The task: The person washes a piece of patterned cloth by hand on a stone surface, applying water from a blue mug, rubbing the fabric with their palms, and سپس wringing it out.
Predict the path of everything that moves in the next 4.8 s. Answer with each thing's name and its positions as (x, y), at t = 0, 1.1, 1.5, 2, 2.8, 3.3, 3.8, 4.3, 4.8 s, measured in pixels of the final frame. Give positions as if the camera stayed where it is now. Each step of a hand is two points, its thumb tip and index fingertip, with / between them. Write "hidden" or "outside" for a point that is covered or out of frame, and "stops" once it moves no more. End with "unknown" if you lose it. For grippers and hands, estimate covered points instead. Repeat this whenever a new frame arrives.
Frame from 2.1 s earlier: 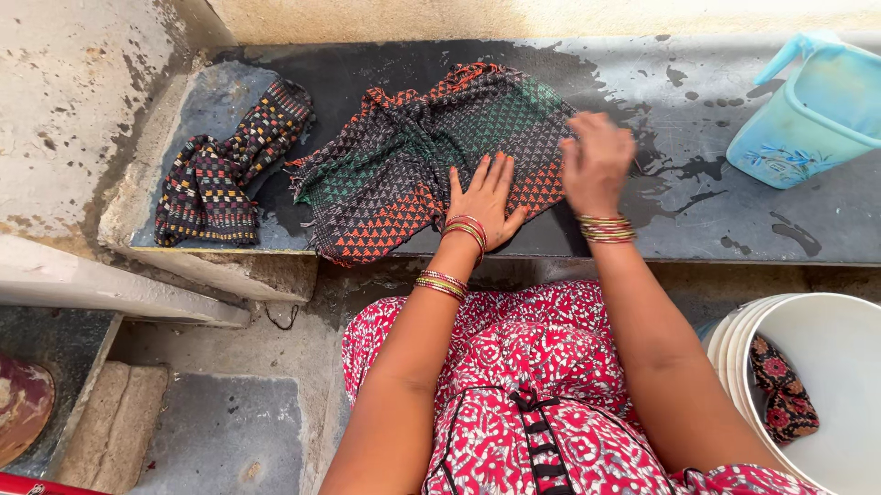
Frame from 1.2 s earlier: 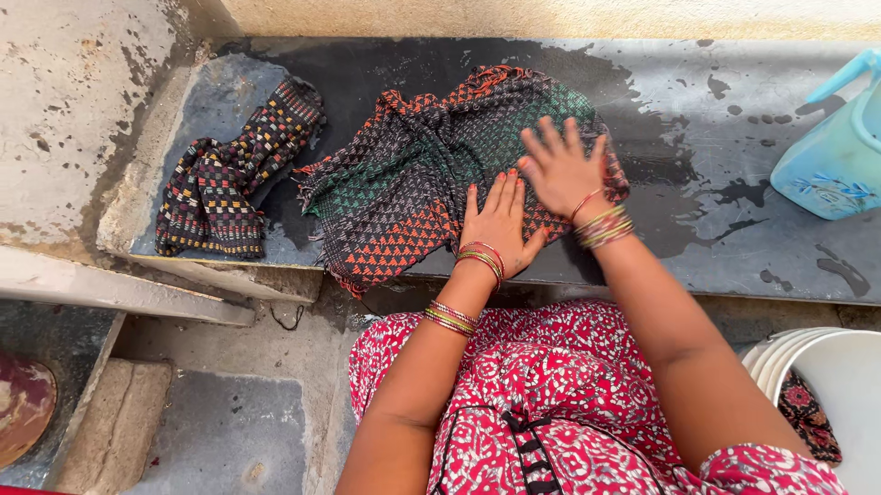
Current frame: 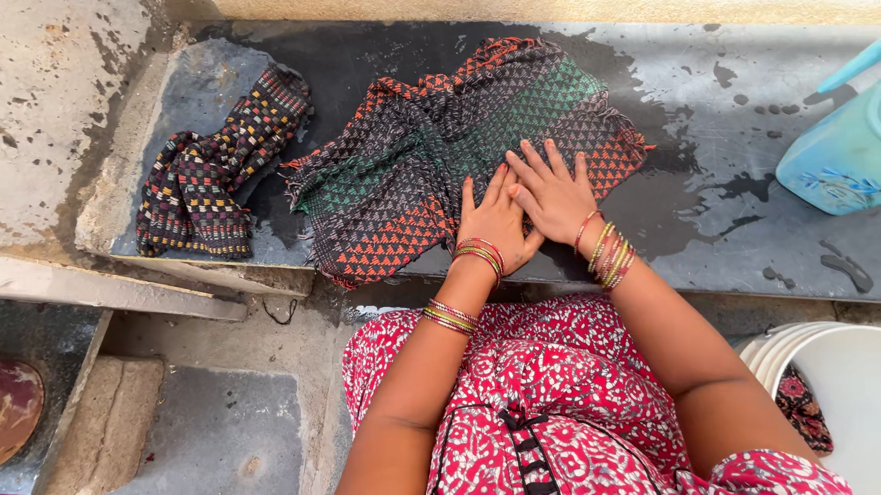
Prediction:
orange, green and black triangle-patterned cloth: (454, 148) (436, 180) (435, 174) (436, 166) (423, 158) (427, 163) (417, 184) (410, 181) (418, 184)
left hand: (542, 225)/(520, 173) (449, 211)/(452, 188) (567, 211)/(551, 167) (548, 244)/(532, 188) (546, 236)/(537, 176) (554, 224)/(533, 171) (546, 234)/(536, 184) (549, 219)/(528, 175) (548, 231)/(533, 182)
right hand: (519, 185)/(517, 149) (554, 221)/(570, 212) (579, 197)/(589, 201) (502, 175)/(518, 135) (504, 200)/(514, 157) (498, 105)/(503, 71) (496, 177)/(501, 142) (492, 149)/(494, 118) (499, 150)/(503, 119)

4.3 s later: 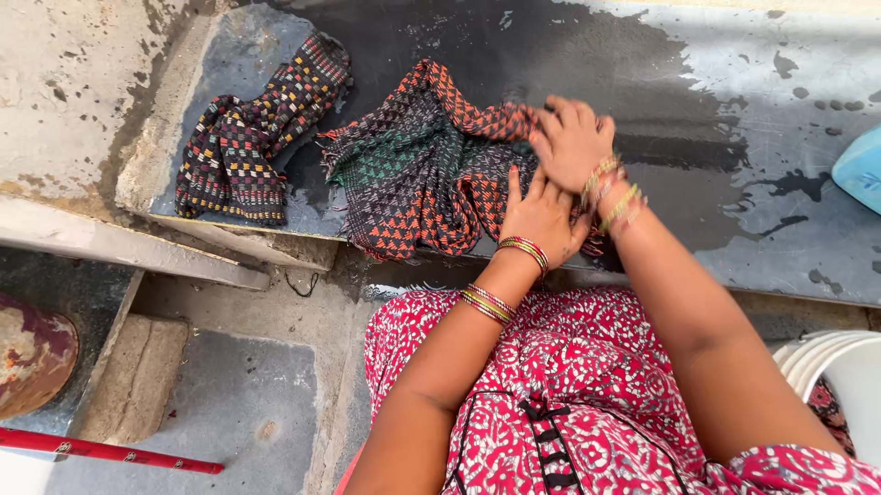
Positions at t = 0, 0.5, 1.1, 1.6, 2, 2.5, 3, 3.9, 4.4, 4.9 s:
orange, green and black triangle-patterned cloth: (447, 165) (455, 169) (449, 161) (464, 157) (518, 46) (528, 157) (530, 167) (513, 165) (497, 166) (529, 192)
left hand: (587, 215)/(570, 169) (585, 228)/(574, 177) (591, 228)/(584, 171) (567, 229)/(572, 214) (478, 155)/(476, 140) (480, 127)/(444, 122) (533, 109)/(503, 82) (498, 107)/(502, 130) (491, 124)/(480, 116) (534, 214)/(523, 195)
right hand: (535, 139)/(539, 107) (542, 141)/(549, 109) (455, 194)/(461, 108) (526, 95)/(536, 68) unknown

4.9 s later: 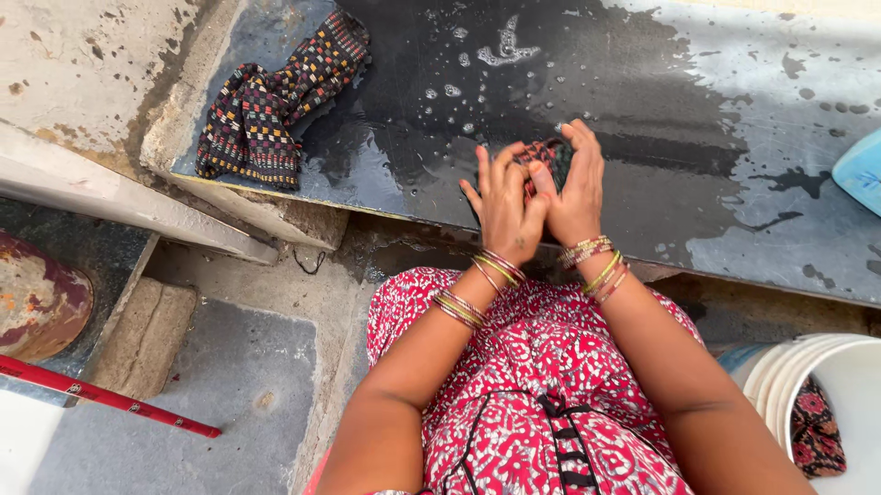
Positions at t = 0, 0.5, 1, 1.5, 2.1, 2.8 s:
orange, green and black triangle-patterned cloth: (542, 168) (539, 179) (537, 165) (536, 170) (357, 93) (245, 135)
left hand: (546, 188)/(536, 171) (525, 120)/(523, 146) (527, 107)/(525, 127) (528, 161)/(518, 157) (326, 122)/(310, 69) (303, 172)/(279, 123)
right hand: (541, 159)/(564, 143) (539, 133)/(547, 139) (541, 118)/(550, 130) (544, 160)/(566, 122) (373, 93)/(410, 73) (316, 174)/(288, 139)

